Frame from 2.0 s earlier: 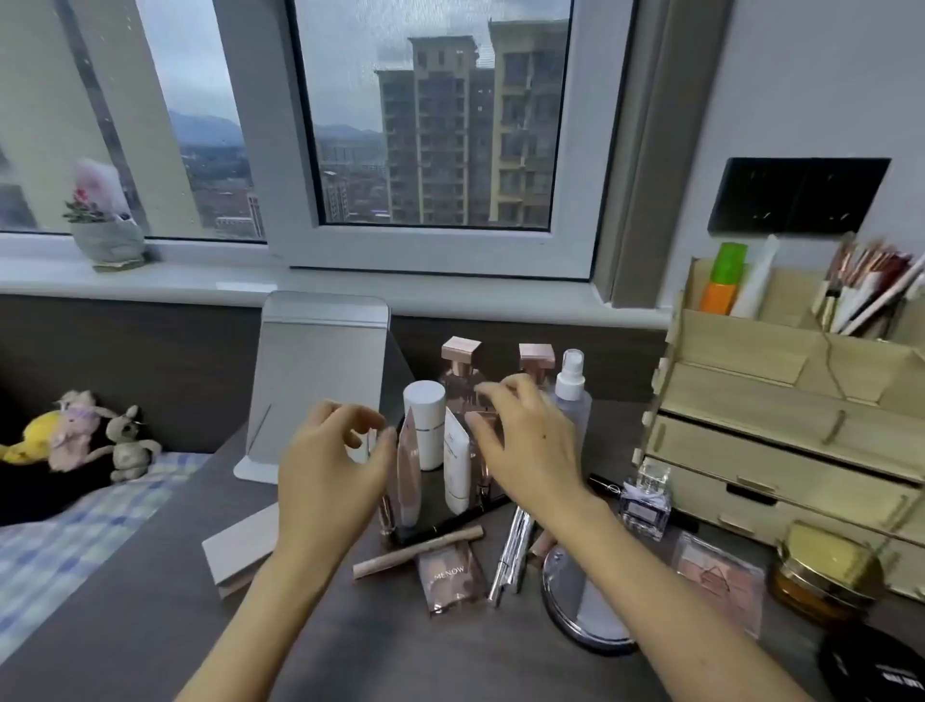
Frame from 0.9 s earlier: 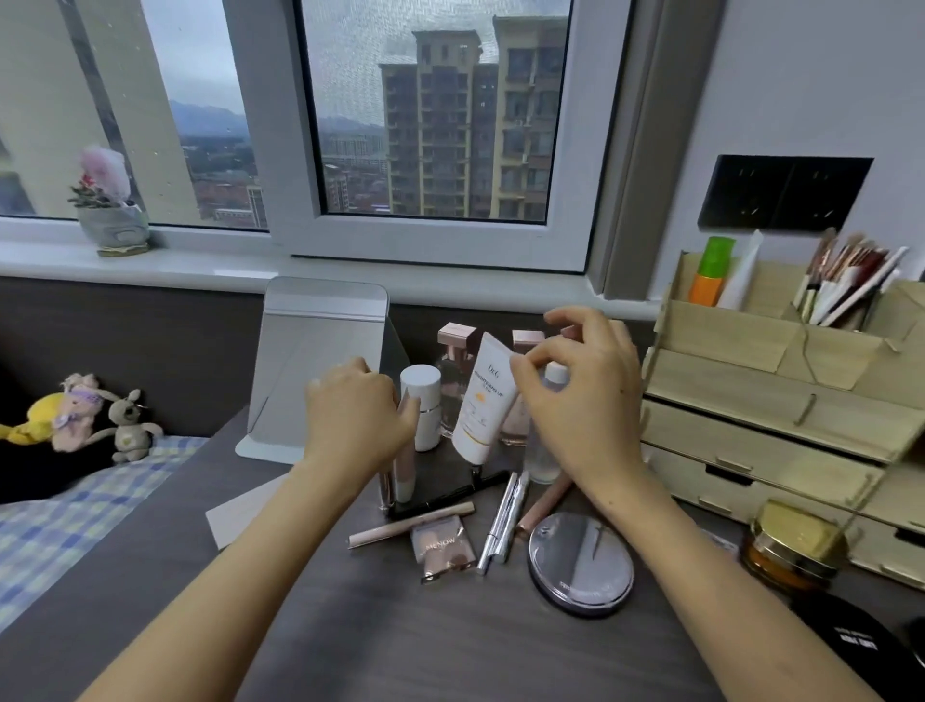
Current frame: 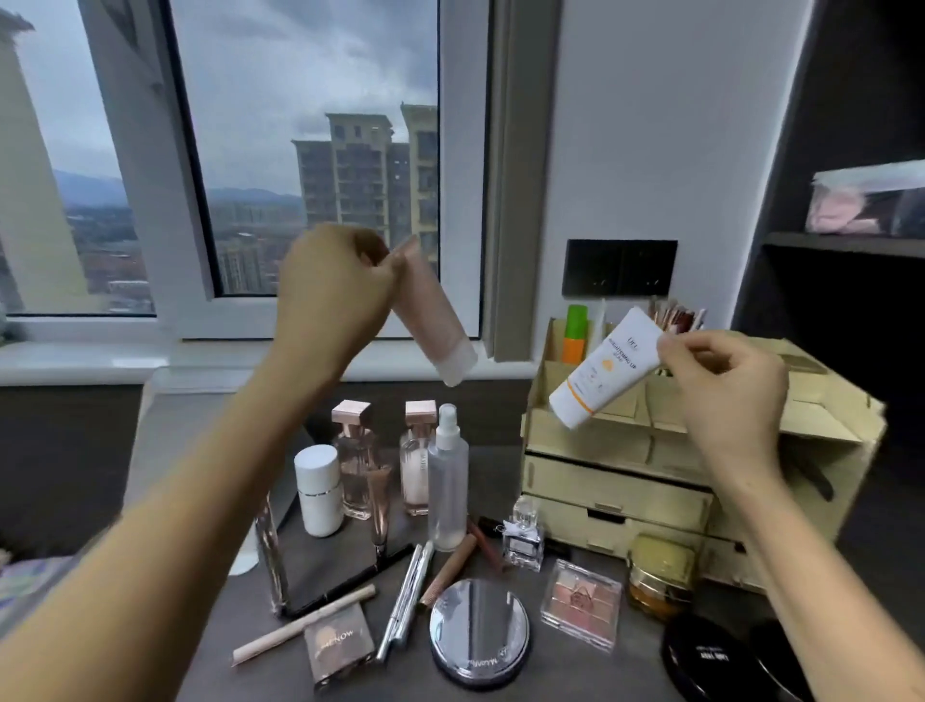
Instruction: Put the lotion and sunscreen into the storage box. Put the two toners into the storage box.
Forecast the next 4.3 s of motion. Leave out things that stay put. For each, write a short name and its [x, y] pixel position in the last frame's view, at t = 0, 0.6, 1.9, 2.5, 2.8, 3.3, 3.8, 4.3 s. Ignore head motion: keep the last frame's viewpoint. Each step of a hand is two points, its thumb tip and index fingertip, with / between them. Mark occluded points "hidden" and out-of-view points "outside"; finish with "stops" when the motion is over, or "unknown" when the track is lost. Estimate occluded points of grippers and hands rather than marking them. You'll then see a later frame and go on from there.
white sunscreen tube: [607, 368] [620, 332] [615, 336] stops
pink lotion tube: [431, 311] [530, 302] [645, 331] [641, 324] [627, 344] stops
left hand: [405, 237]/[398, 263] [506, 254]/[513, 279] [646, 258]/[644, 259] [607, 344]/[602, 347] [615, 350]/[598, 350] [611, 346]/[601, 348] [573, 317]/[560, 318] [289, 446]/[287, 456]
right hand: [661, 337]/[655, 344] [646, 293]/[641, 313] [642, 290]/[648, 297] [650, 303]/[656, 308] [636, 317]/[644, 317] [644, 330]/[637, 336] [586, 340]/[591, 356] [391, 486]/[385, 447]

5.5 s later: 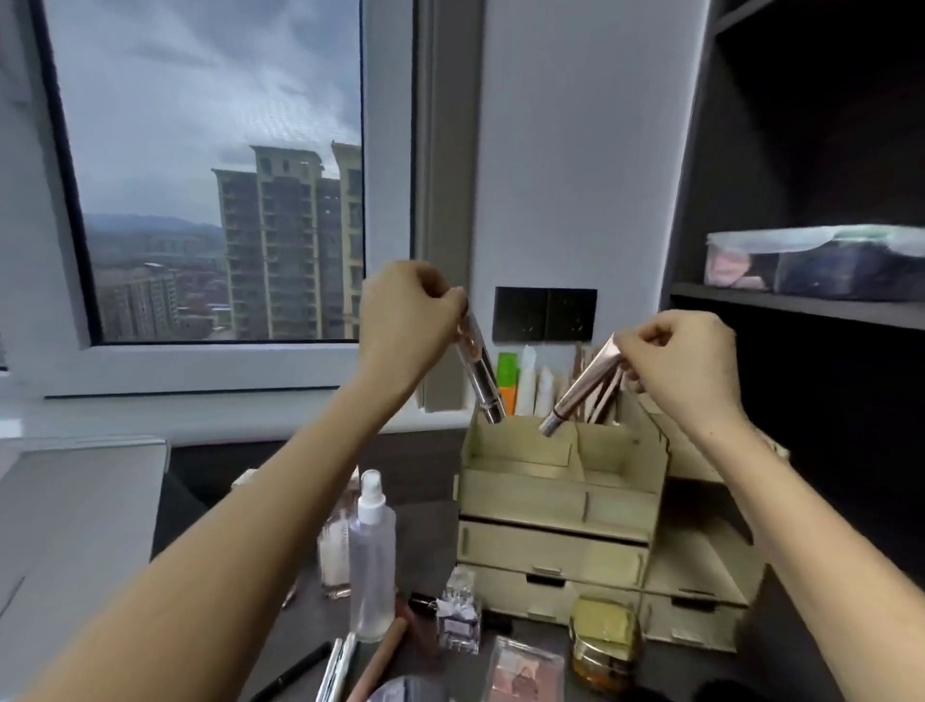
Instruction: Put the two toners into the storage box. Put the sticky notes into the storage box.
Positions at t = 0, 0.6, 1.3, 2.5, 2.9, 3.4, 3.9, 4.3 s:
slim rose-gold toner tube: [582, 385] [533, 373] [511, 388] [485, 388] stops
left hand: [457, 294]/[459, 315] [483, 318]/[485, 324] [464, 344]/[463, 350] [470, 386]/[466, 379] [380, 392]/[379, 390] outside/[1, 615] outside outside
right hand: [622, 331]/[616, 357] [555, 319]/[554, 347] [522, 346]/[525, 360] [508, 421]/[504, 426] [453, 413]/[442, 415] [276, 595]/[273, 573] outside/[247, 683] outside

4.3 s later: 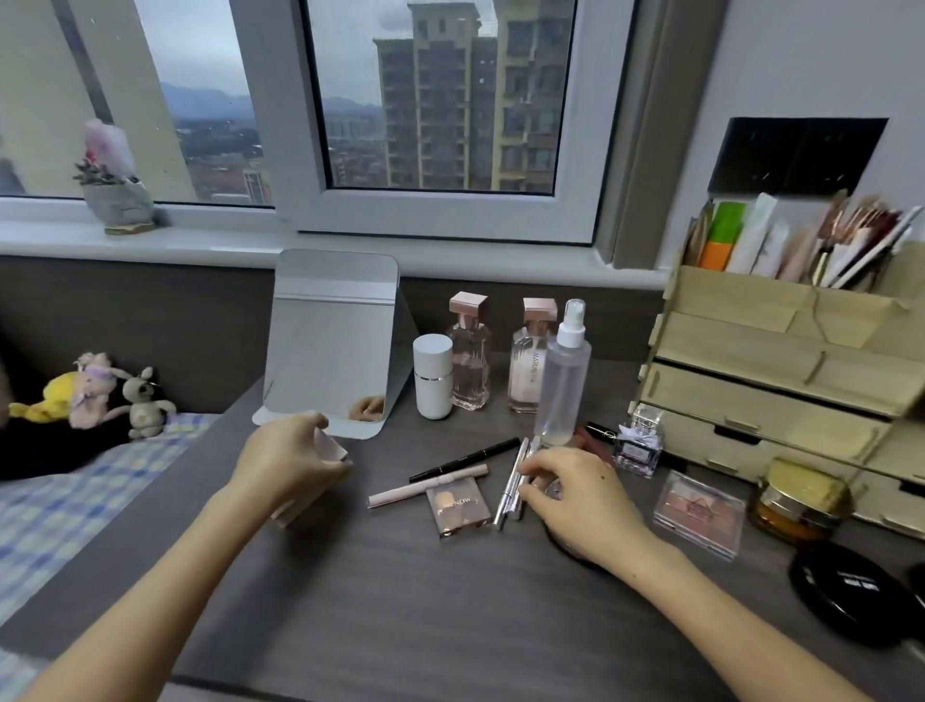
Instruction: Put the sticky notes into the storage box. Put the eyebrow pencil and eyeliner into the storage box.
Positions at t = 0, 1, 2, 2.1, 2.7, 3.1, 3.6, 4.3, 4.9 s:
pale pink sticky note pad: [314, 472] [859, 457] outside outside outside outside outside stops
left hand: [352, 458]/[331, 422] [874, 411]/[857, 431] [800, 439]/[817, 437] [815, 424]/[832, 421] [830, 396]/[837, 398] [799, 388]/[814, 393] [627, 376]/[644, 376] [499, 457]/[493, 458] [458, 450]/[446, 451]
right hand: [521, 480]/[513, 467] [853, 466]/[882, 425] outside outside outside outside [833, 353]/[812, 356] [558, 437]/[557, 441] [497, 437]/[506, 444]

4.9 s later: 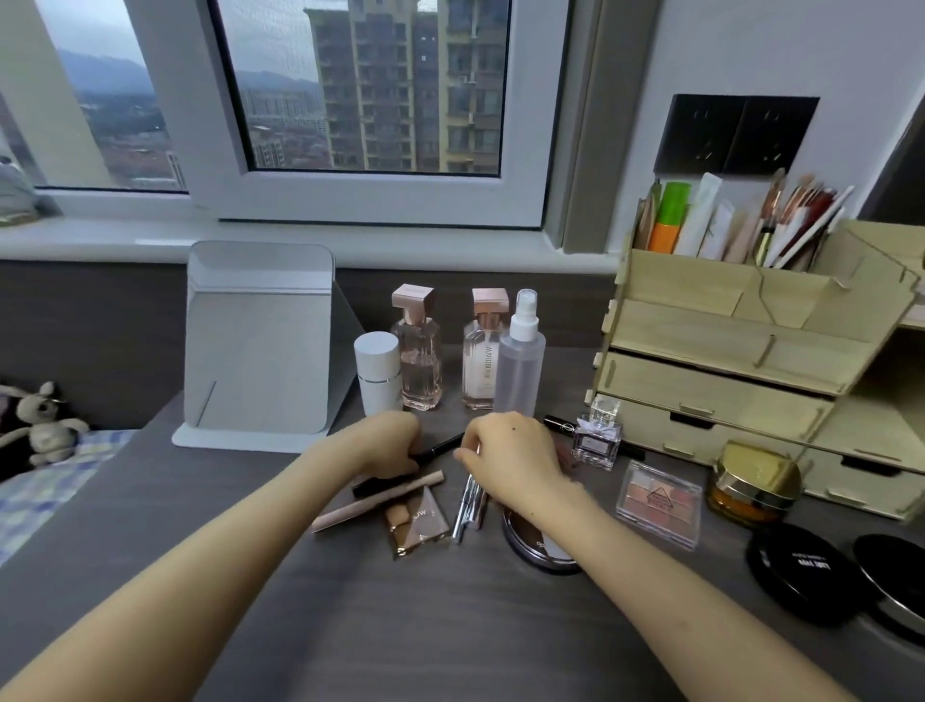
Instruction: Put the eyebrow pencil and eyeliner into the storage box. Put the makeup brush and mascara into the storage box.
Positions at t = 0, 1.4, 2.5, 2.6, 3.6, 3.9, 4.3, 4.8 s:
thin black eyeliner pen: [412, 462] [748, 344] [809, 227] [783, 232] stops
beige eyebrow pencil: [379, 501] [745, 346] [819, 249] [815, 249] [837, 235] stops
dusty pink mascara tube: [507, 463] [507, 463] [507, 463] [507, 463] [507, 463] [504, 473] [539, 447] [741, 319]
thin silver makeup brush: [464, 508] [464, 508] [464, 508] [464, 508] [464, 508] [471, 490] [470, 487] [507, 438]
left hand: [411, 457]/[398, 459] [675, 382]/[680, 364] [691, 261]/[707, 259] [689, 257]/[706, 257] [478, 458]/[468, 459] [484, 466]/[461, 467] [499, 469]/[463, 458] [523, 410]/[489, 416]
right hand: [452, 441]/[461, 447] [730, 298]/[729, 327] [811, 228]/[819, 218] [817, 219]/[820, 204] [557, 477]/[537, 467] [577, 494]/[552, 471] [568, 453]/[565, 430] [776, 273]/[766, 278]

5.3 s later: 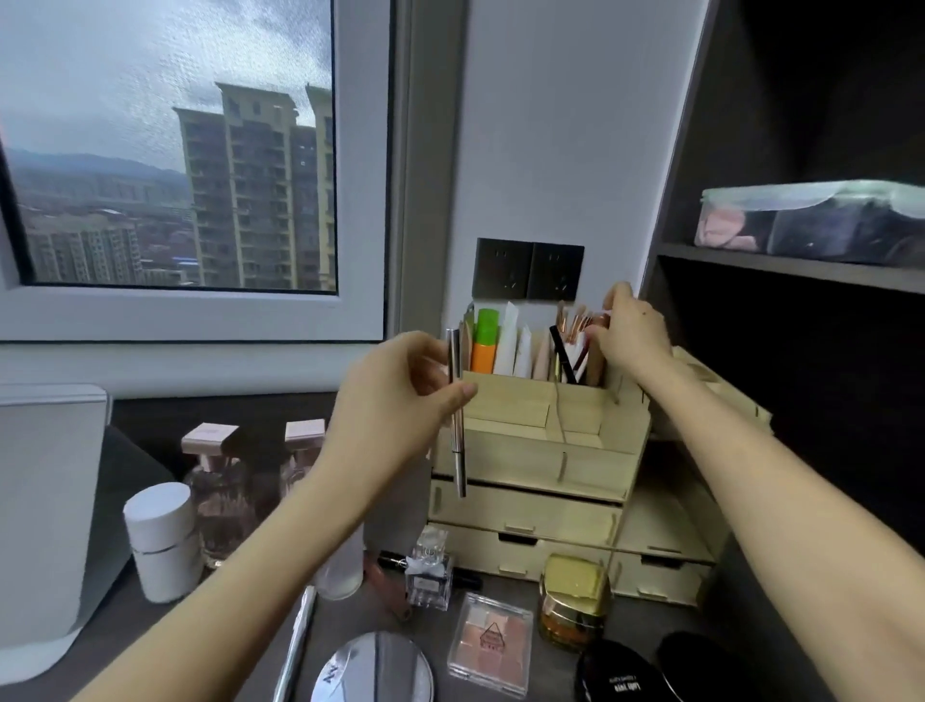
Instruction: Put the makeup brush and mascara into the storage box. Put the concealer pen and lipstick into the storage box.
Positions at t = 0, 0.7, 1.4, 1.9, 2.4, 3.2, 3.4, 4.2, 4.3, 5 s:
thin silver makeup brush: [457, 412] [572, 349] [585, 351] hidden hidden hidden hidden hidden hidden hidden
silver concealer pen: [295, 644] [295, 644] [295, 644] [295, 644] [275, 677] [510, 533] [516, 526] [610, 357] [600, 347] [579, 356]
slim coral-red lipstick: [386, 589] [386, 589] [386, 589] hidden hidden hidden hidden [459, 449] [477, 411] [520, 347]
left hand: [477, 378]/[460, 360] [582, 330]/[567, 330] [418, 382]/[428, 358] [271, 562]/[276, 572] [206, 620]/[210, 632] [392, 580]/[399, 578] [394, 592]/[398, 592] [452, 530]/[460, 500] [474, 486]/[480, 463] [517, 409]/[523, 384]
right hand: [588, 319]/[606, 305] [560, 298]/[556, 290] [571, 329]/[577, 334] [380, 572]/[357, 577] [346, 615]/[330, 634] [502, 523]/[510, 519] [508, 519]/[517, 515] [628, 338]/[634, 324] [610, 326]/[619, 312] [558, 307]/[558, 310]

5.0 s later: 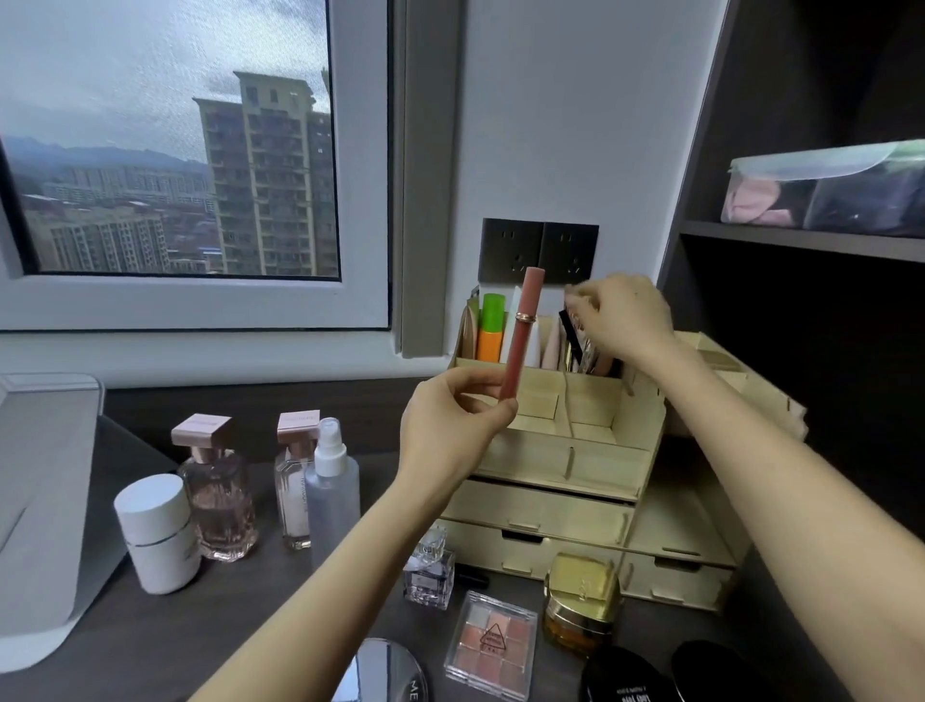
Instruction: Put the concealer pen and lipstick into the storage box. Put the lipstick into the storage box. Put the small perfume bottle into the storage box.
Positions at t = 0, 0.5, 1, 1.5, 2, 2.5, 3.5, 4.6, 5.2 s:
slim coral-red lipstick: [522, 334] [610, 288] [605, 323] [600, 335] [599, 335] [599, 335] [599, 335] [599, 335] hidden
black lipstick tube: [465, 578] [465, 578] [465, 578] [465, 578] [457, 577] [450, 577] [505, 393] [611, 332] hidden
small clear perfume bottle: [429, 569] [429, 569] [429, 569] [429, 569] [436, 564] [407, 582] stops
left hand: [518, 402]/[524, 376] [522, 369]/[518, 340] [484, 393]/[498, 379] [407, 443]/[432, 431] [454, 573]/[436, 508] [415, 568]/[412, 516] [516, 385]/[513, 388] [552, 334]/[546, 346] [507, 358]/[511, 349]
right hand: [567, 291]/[568, 294] [608, 257]/[626, 229] [594, 297]/[606, 272] [597, 296]/[597, 291] [492, 546]/[480, 554] [472, 570]/[469, 567] [536, 400]/[523, 383] [600, 292]/[611, 306] [536, 345]/[540, 373]

